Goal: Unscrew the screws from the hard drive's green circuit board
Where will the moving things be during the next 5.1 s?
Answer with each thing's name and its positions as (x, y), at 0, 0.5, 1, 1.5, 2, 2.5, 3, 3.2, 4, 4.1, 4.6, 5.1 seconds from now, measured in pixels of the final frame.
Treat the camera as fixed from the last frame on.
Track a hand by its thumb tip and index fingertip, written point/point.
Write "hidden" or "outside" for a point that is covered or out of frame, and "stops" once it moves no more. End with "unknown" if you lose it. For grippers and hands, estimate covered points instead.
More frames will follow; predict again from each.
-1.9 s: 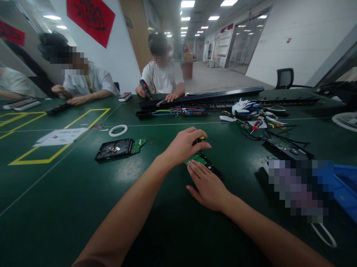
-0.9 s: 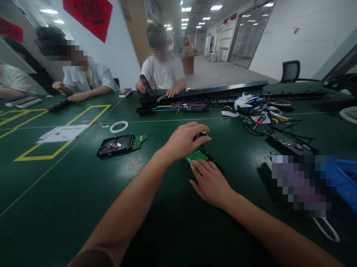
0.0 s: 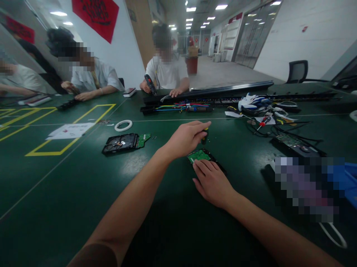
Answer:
left hand: (206, 132)/(215, 124) (212, 136)/(209, 131) (206, 133)/(213, 127) (211, 136)/(213, 127) (211, 137)/(211, 129) (209, 134)/(214, 127) (215, 137)/(208, 133) (211, 135)/(214, 130) (212, 135)/(215, 126) (211, 134)/(216, 123) (213, 137)/(215, 128) (205, 133)/(218, 127)

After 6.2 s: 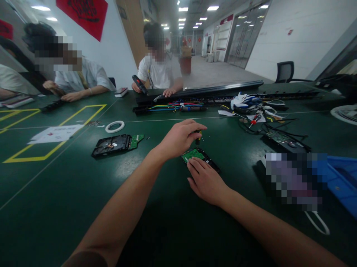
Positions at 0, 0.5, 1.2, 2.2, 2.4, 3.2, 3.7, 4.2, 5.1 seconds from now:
left hand: (199, 134)/(208, 130) (198, 134)/(212, 130) (203, 137)/(209, 127) (198, 134)/(211, 127) (202, 134)/(207, 127) (209, 136)/(205, 133) (201, 130)/(204, 127) (207, 129)/(207, 128) (204, 128)/(206, 130)

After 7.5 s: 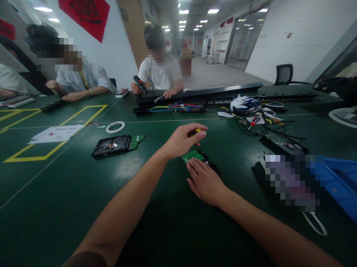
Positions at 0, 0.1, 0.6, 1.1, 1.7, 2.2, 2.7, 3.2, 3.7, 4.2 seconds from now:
left hand: (206, 134)/(210, 130) (203, 130)/(209, 130) (203, 132)/(208, 132) (204, 132)/(207, 133) (205, 133)/(205, 134) (206, 133)/(205, 133) (204, 132)/(205, 132) (204, 131)/(205, 132) (201, 131)/(205, 129) (205, 136)/(202, 133)
right hand: (188, 179)/(185, 165) (188, 179)/(185, 165) (188, 178)/(186, 165) (188, 179)/(185, 164) (190, 180)/(180, 167) (185, 183)/(179, 176) (212, 152)/(209, 152) (201, 162)/(203, 156) stops

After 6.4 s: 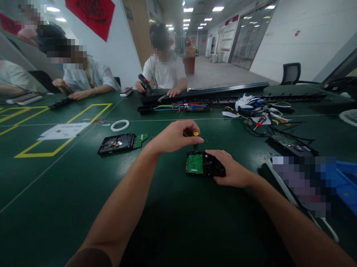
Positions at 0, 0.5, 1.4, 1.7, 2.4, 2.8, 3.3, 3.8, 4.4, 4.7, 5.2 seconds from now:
left hand: (204, 141)/(199, 137) (203, 142)/(199, 138) (202, 139)/(205, 135) (199, 134)/(205, 132) (205, 141)/(200, 140) (201, 132)/(203, 134) (209, 144)/(198, 138) (208, 141)/(206, 143) (206, 134)/(206, 136) (208, 138)/(202, 138) (204, 128)/(205, 138)
right hand: (216, 178)/(205, 152) (203, 170)/(197, 162) (201, 169)/(198, 158) stops

